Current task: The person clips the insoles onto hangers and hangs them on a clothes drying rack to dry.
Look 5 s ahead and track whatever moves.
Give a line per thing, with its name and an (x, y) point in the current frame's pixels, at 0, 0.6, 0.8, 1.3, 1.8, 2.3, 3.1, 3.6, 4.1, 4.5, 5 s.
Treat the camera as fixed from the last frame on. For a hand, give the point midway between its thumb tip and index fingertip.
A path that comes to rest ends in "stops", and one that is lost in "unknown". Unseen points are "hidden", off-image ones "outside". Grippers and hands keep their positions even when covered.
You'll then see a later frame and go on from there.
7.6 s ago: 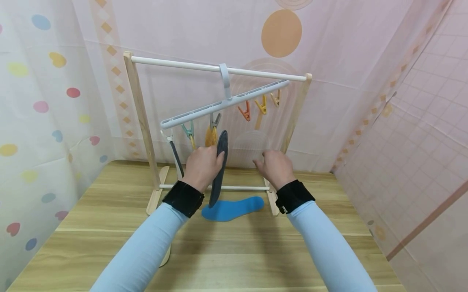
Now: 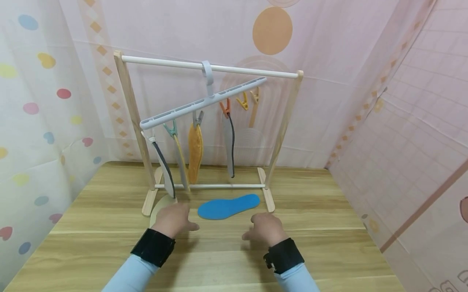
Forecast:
beige insole: (158, 211) (158, 211) (158, 211) (164, 234) (164, 232) (165, 233) (167, 233) (168, 234) (169, 233) (170, 232) (172, 229)
left hand: (183, 223) (163, 224) (159, 223) (155, 221) (154, 219) (157, 217) (163, 216) (163, 218) (163, 216) (163, 214) (167, 211)

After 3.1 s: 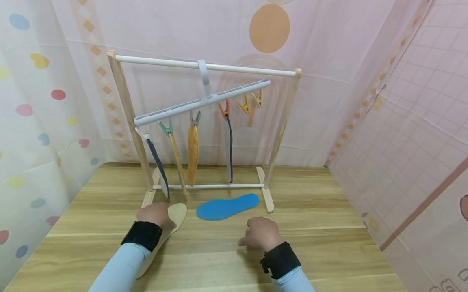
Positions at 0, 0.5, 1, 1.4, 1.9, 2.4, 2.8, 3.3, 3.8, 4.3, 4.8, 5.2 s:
beige insole: (165, 234) (165, 235) (166, 233) (166, 232) (168, 229) (171, 226) (174, 223) (180, 218) (187, 211) (192, 207) (200, 196) (202, 200)
left hand: (162, 215) (162, 218) (161, 216) (161, 214) (165, 211) (167, 210) (171, 207) (176, 202) (182, 196) (186, 193) (190, 191) (195, 190)

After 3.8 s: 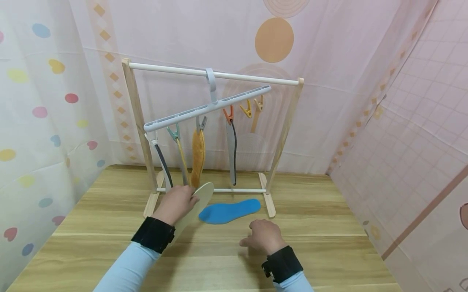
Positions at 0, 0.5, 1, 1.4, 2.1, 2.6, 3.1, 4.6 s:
beige insole: (191, 213) (196, 208) (203, 198) (206, 202) (219, 200) (226, 199) (229, 197) (238, 188)
left hand: (186, 198) (190, 195) (194, 193) (199, 192) (210, 189) (215, 188) (220, 185) (226, 177)
right hand: (235, 236) (235, 235) (235, 233) (236, 231) (238, 224) (240, 220) (242, 210) (250, 162)

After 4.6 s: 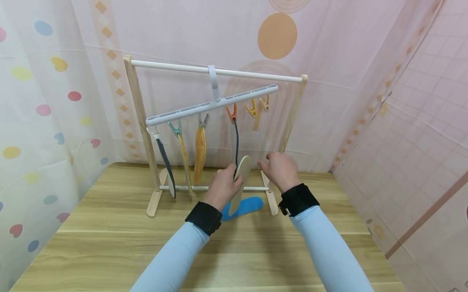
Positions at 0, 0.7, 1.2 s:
beige insole: (240, 186) (242, 179) (245, 172)
left hand: (229, 175) (231, 170) (233, 165)
right hand: (252, 160) (249, 136) (245, 125)

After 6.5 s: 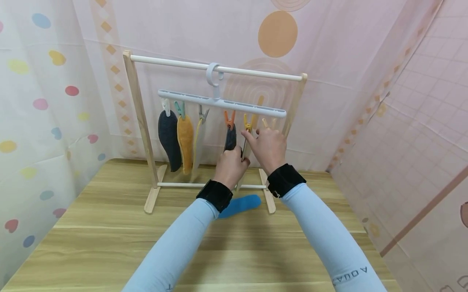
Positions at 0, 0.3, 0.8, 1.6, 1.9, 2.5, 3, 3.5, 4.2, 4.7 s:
left hand: (234, 157) (233, 165) (227, 175) (210, 188) (203, 196) (191, 208) (192, 209) (196, 209) stops
right hand: (238, 136) (238, 140) (240, 147) (247, 182) (249, 192) (245, 214) (239, 228) (240, 243) stops

